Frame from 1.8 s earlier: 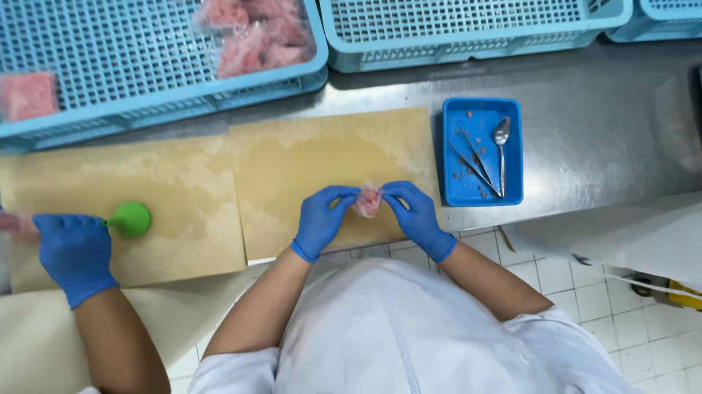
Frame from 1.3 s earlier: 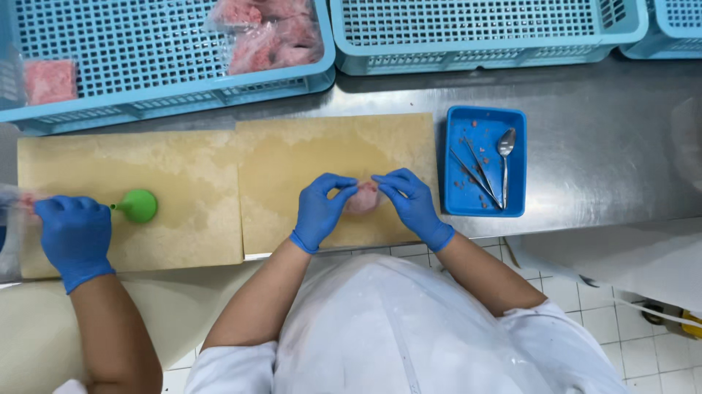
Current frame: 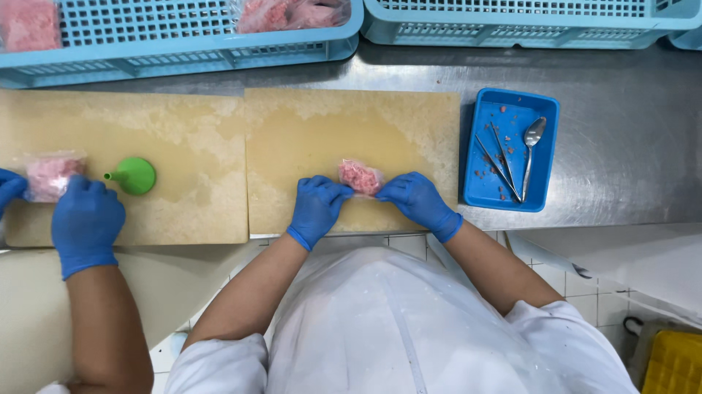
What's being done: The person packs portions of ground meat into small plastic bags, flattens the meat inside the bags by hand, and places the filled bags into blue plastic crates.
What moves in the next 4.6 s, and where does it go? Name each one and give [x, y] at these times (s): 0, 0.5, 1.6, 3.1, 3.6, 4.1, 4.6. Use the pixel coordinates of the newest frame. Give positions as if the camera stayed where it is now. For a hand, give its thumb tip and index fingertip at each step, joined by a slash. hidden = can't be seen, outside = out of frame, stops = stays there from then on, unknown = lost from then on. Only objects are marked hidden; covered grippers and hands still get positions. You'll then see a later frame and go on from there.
small plastic bag of ground meat: [360, 177] [356, 171] [358, 163] [357, 172] [365, 156] [372, 141] [359, 145]
left hand: [348, 194]/[351, 193] [350, 203]/[352, 200] [345, 187]/[349, 185] [333, 178]/[330, 179] [331, 183]/[328, 183] [343, 159]/[341, 158] [344, 156]/[341, 155]
right hand: [381, 196]/[379, 196] [378, 208]/[375, 204] [375, 187]/[370, 182] [309, 135]/[309, 101] [329, 155]/[327, 122] [401, 126]/[404, 121] [341, 116]/[343, 85]

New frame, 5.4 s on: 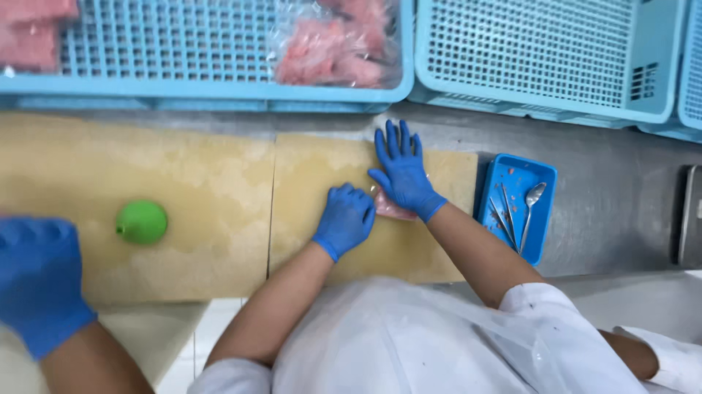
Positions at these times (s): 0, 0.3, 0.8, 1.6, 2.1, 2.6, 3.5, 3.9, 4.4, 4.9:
small plastic bag of ground meat: [396, 201] [397, 204] [410, 220] [392, 210] [385, 221] [101, 16] [108, 41] stops
small plastic bag of ground meat: [307, 55] [307, 55] [307, 55] [307, 55] [307, 55] [307, 55] [410, 176] [420, 229] [426, 244] [418, 252]
left hand: [374, 211]/[369, 211] [374, 212]/[371, 211] [403, 226]/[397, 185] [384, 230]/[390, 203] [389, 217]/[380, 197] [84, 30]/[32, 30] [395, 145]/[401, 145] [404, 231]/[414, 209] [410, 232]/[413, 229] [420, 245]/[416, 243]
right hand: [370, 170]/[375, 135] [398, 171]/[409, 137] [445, 201]/[446, 201] [440, 195]/[440, 172] [427, 211]/[434, 197] [442, 206]/[442, 197] [451, 193]/[457, 175] [437, 222]/[440, 217] [448, 236]/[450, 233] [426, 240]/[426, 234]

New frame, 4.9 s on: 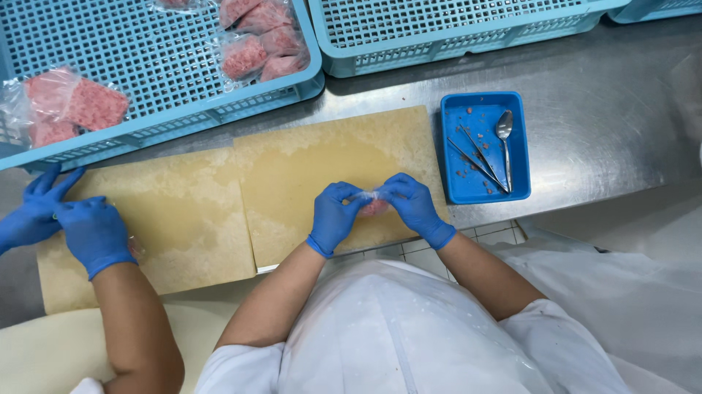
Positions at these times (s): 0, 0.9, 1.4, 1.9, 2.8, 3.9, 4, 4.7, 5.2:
small plastic bag of ground meat: [373, 205] [372, 186] [370, 185] [373, 191] [376, 197] [377, 197] [376, 200] [374, 198] [364, 196]
left hand: [370, 197]/[366, 196] [355, 196]/[356, 202] [350, 204]/[347, 207] [351, 203]/[348, 204] [352, 201]/[347, 204] [351, 207]/[347, 206] [350, 207]/[347, 206] [358, 210]/[349, 174] [340, 193]/[342, 185]
right hand: [380, 193]/[378, 188] [388, 192]/[389, 195] [327, 174]/[307, 156] [337, 153]/[335, 125] [333, 171]/[330, 142] [330, 176]/[323, 151] [333, 176]/[324, 152] [392, 179]/[391, 175] [382, 173]/[385, 160]

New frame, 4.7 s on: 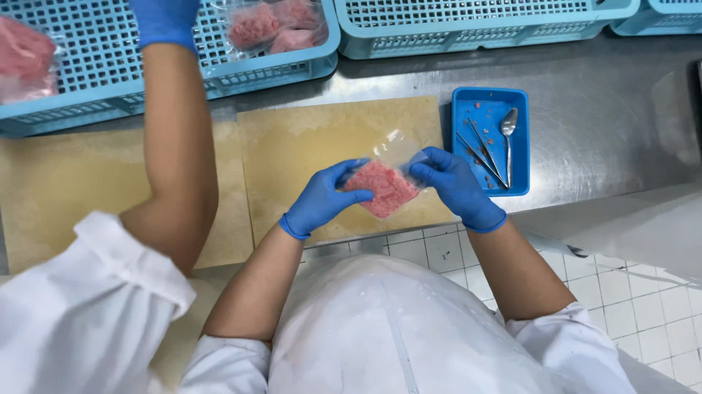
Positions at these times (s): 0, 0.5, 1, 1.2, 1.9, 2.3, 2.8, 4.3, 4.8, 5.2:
small plastic bag of ground meat: [382, 186] [371, 183] [79, 54] [29, 70] [29, 70] [29, 70] [29, 70] hidden hidden hidden
small plastic bag of ground meat: [253, 26] [253, 26] [253, 26] [253, 26] [330, 87] [370, 163] [378, 184] [377, 172] [375, 169] [379, 176]
left hand: [375, 196]/[366, 158] [354, 177]/[355, 170] [63, 66]/[37, 70] [204, 16]/outside [297, 66]/[303, 63] [353, 165]/[356, 142] [368, 170]/[365, 162] [370, 207]/[372, 208] [370, 205]/[373, 204] [363, 200]/[362, 197]
right hand: [409, 167]/[408, 163] [400, 160]/[403, 147] [399, 139]/[395, 132] [401, 137]/[393, 133] [375, 122]/[386, 82] [384, 170]/[390, 156] [390, 181]/[391, 162] [383, 217]/[373, 202] [398, 207]/[395, 187] [392, 192]/[387, 192]

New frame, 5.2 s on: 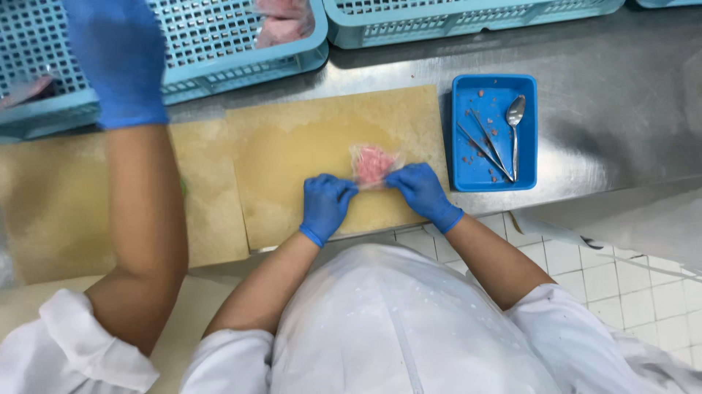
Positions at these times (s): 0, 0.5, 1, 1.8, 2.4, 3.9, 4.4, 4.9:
small plastic bag of ground meat: [374, 165] [371, 161] [367, 157] [370, 160] [367, 162] [364, 173] [352, 180] [345, 184]
left hand: [358, 191]/[356, 188] [354, 173]/[351, 174] [355, 178]/[352, 178] [357, 175]/[355, 176] [356, 176]/[354, 175] [359, 166]/[351, 152] [351, 162]/[346, 160] [346, 159]/[341, 154]
right hand: [388, 182]/[383, 182] [331, 144]/[316, 123] [340, 120]/[336, 89] [341, 129]/[339, 96] [339, 142]/[335, 110] [376, 154]/[375, 147] [366, 164]/[365, 161] [360, 163]/[362, 162]

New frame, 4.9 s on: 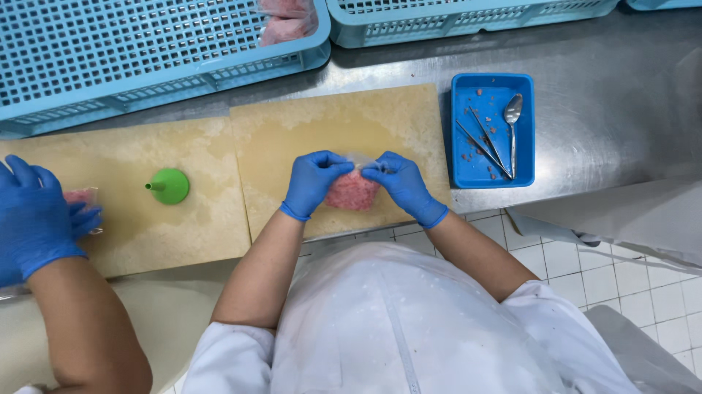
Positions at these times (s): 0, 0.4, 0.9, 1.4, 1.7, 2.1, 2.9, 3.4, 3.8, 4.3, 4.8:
small plastic bag of ground meat: [352, 189] [355, 152] [358, 151] [356, 150] [357, 152] [348, 147] [347, 158] [349, 149] [353, 172] [68, 27] [22, 31]
left hand: [353, 165]/[349, 160] [325, 178]/[334, 178] [356, 216]/[354, 197] [352, 215]/[353, 195] [352, 217]/[357, 193] [363, 199]/[364, 178] [357, 202]/[361, 180] [311, 197]/[314, 181] [330, 148]/[321, 131] [21, 10]/outside [292, 16]/[292, 6]
right hand: [367, 169]/[369, 168] [379, 184]/[365, 180] [348, 200]/[331, 185] [345, 192]/[327, 176] [373, 192]/[356, 178] [351, 143]/[340, 119] [309, 140]/[297, 115] [371, 188]/[360, 179] [369, 134]/[365, 129] [388, 137]/[380, 131] [389, 135]/[379, 131]

